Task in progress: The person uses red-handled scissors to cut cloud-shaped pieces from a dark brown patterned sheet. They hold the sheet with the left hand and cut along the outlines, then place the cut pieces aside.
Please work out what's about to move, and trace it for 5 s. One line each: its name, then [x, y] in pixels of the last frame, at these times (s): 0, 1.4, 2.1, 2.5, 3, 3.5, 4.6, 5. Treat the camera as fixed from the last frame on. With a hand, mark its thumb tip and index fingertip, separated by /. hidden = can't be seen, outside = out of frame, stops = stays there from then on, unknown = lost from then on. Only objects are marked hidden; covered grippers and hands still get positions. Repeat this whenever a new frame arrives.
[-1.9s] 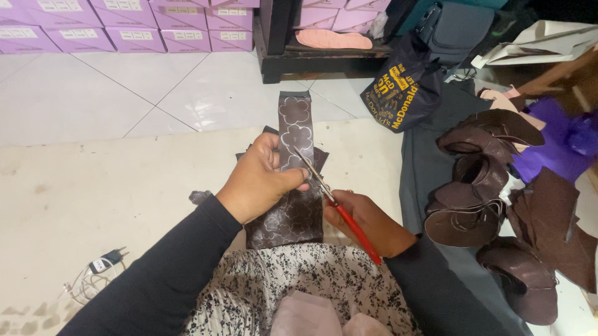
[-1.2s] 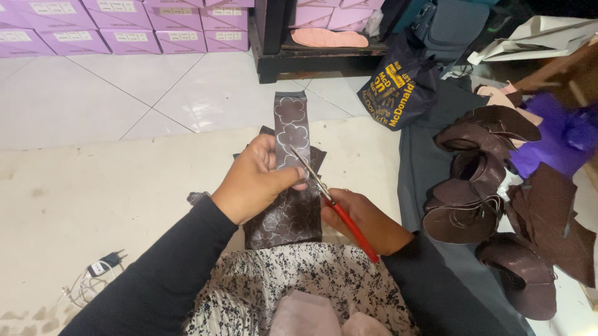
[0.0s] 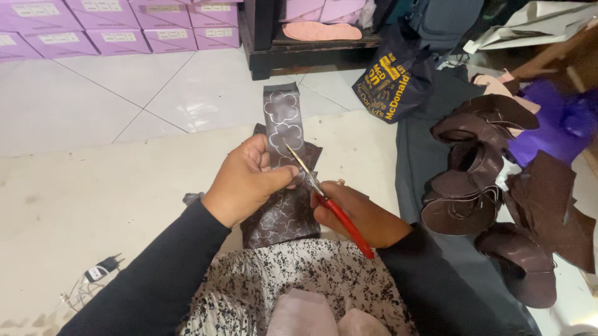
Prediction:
red-handled scissors: [323, 196] [327, 187] [322, 189] [322, 186] [323, 180] [320, 168] [321, 177] [317, 181]
brown patterned strip: [284, 129] [270, 136] [267, 133] [267, 133] [276, 118] [277, 109] [279, 114] [284, 116]
left hand: [294, 171]/[294, 152] [299, 159]/[298, 156] [297, 159]/[294, 151] [297, 158]/[296, 150] [295, 147]/[297, 137] [297, 134]/[293, 119] [294, 144]/[291, 126] [291, 152]/[286, 127]
right hand: [314, 214]/[319, 210] [316, 192]/[316, 204] [312, 192]/[318, 208] [311, 191]/[318, 205] [312, 182]/[320, 200] [311, 168]/[314, 191] [311, 179]/[318, 197] [313, 193]/[312, 199]

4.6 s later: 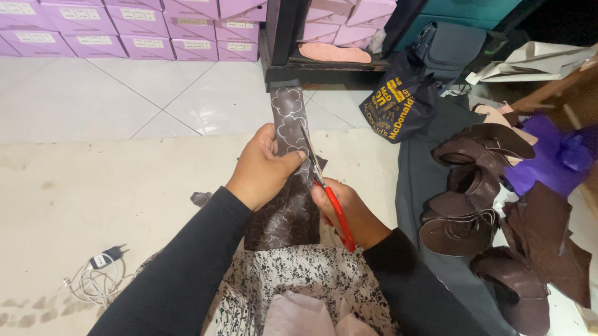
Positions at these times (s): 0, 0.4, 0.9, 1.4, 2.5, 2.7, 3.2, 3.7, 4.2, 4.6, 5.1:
brown patterned strip: [291, 125] [295, 128] [299, 129] [300, 129] [312, 126] [313, 127] [314, 129] [312, 129] [306, 125] stops
left hand: [302, 154]/[301, 137] [299, 161]/[296, 138] [299, 172]/[303, 132] [295, 172]/[302, 129] [291, 168]/[303, 116] [290, 168]/[303, 118] [302, 161]/[304, 118] [305, 158]/[281, 112] [304, 156]/[281, 119] stops
right hand: [315, 188]/[320, 206] [316, 201]/[314, 207] [315, 195]/[318, 206] [315, 194]/[318, 205] [313, 195]/[313, 205] [312, 196]/[314, 205] [313, 195]/[314, 202] [317, 195]/[312, 199] [318, 191]/[314, 203] stops

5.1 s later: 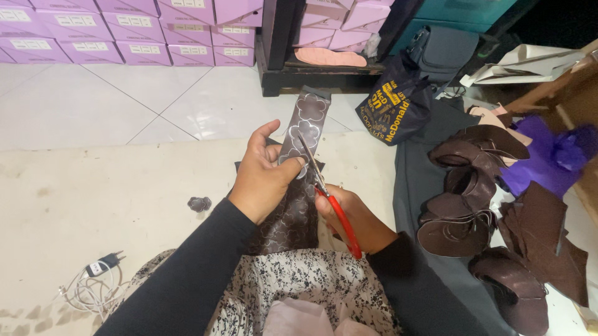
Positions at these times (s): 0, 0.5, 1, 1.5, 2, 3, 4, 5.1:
brown patterned strip: [306, 130] [306, 129] [314, 140] [313, 143] [322, 133] [324, 148] [324, 161] [332, 160]
left hand: [300, 161]/[279, 124] [300, 161]/[279, 124] [302, 168]/[286, 132] [297, 169]/[282, 134] [306, 160]/[309, 156] [301, 167]/[306, 163] [299, 172]/[304, 174] [301, 171]/[304, 167]
right hand: [320, 196]/[324, 214] [319, 196]/[325, 214] [316, 203]/[318, 214] [315, 204]/[325, 217] [313, 201]/[323, 205] [317, 205]/[323, 214] [314, 211]/[321, 220] [309, 214]/[320, 210]

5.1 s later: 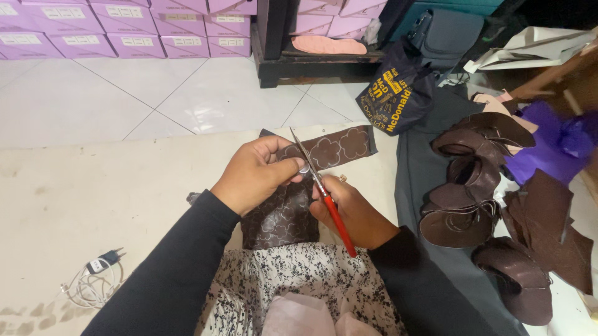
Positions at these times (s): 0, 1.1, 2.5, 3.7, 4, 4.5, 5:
brown patterned strip: [331, 150] [328, 142] [334, 146] [334, 146] [331, 139] [325, 131] [327, 128]
left hand: [299, 162]/[303, 158] [307, 169]/[310, 145] [307, 159]/[304, 151] stops
right hand: [309, 206]/[319, 202] [326, 193]/[313, 201] [317, 199]/[316, 202] [316, 205]/[319, 206] [321, 199]/[319, 204] [319, 193]/[319, 203] [320, 193]/[323, 204]

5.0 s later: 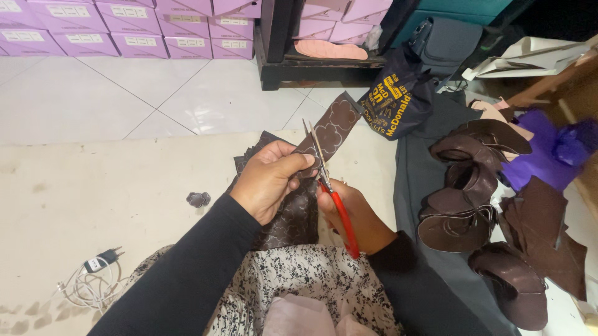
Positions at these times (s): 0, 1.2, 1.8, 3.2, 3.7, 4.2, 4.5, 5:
red-handled scissors: [331, 190] [330, 195] [327, 198] [327, 192] [328, 187] [324, 190] [322, 191] [319, 193]
brown patterned strip: [328, 132] [326, 142] [326, 146] [321, 146] [328, 140] [330, 148] [322, 151] [319, 163]
cloud-shaped brown piece: hidden hidden [294, 170] [294, 161] [299, 150] [298, 152] [296, 150] [294, 156]
left hand: [307, 157]/[301, 155] [300, 158]/[301, 159] [300, 166]/[300, 167] [302, 156]/[304, 159] [306, 159]/[308, 155] [305, 157]/[308, 162] [302, 153]/[307, 155] [300, 158]/[303, 164]
right hand: [321, 196]/[323, 207] [317, 199]/[332, 214] [315, 205]/[326, 214] [316, 196]/[327, 212] [316, 192]/[324, 202] [316, 194]/[310, 202] [316, 196]/[310, 206] [313, 197]/[305, 208]

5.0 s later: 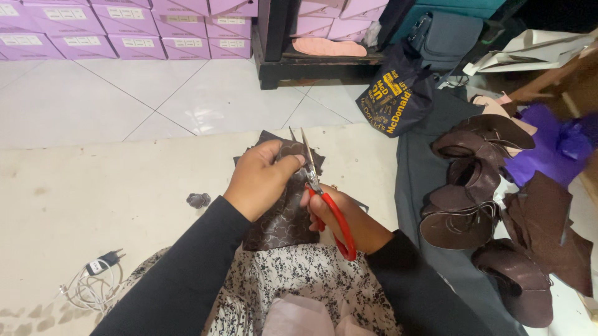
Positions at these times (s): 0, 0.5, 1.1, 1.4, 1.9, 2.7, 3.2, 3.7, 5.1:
red-handled scissors: [319, 192] [320, 192] [323, 193] [324, 194] [326, 197] [329, 193] [329, 195] stops
right hand: [312, 197]/[305, 207] [312, 196]/[307, 205] [315, 197]/[318, 211] [316, 199]/[321, 212] [314, 202]/[326, 216] [319, 198]/[324, 210] [320, 201]/[326, 213] stops

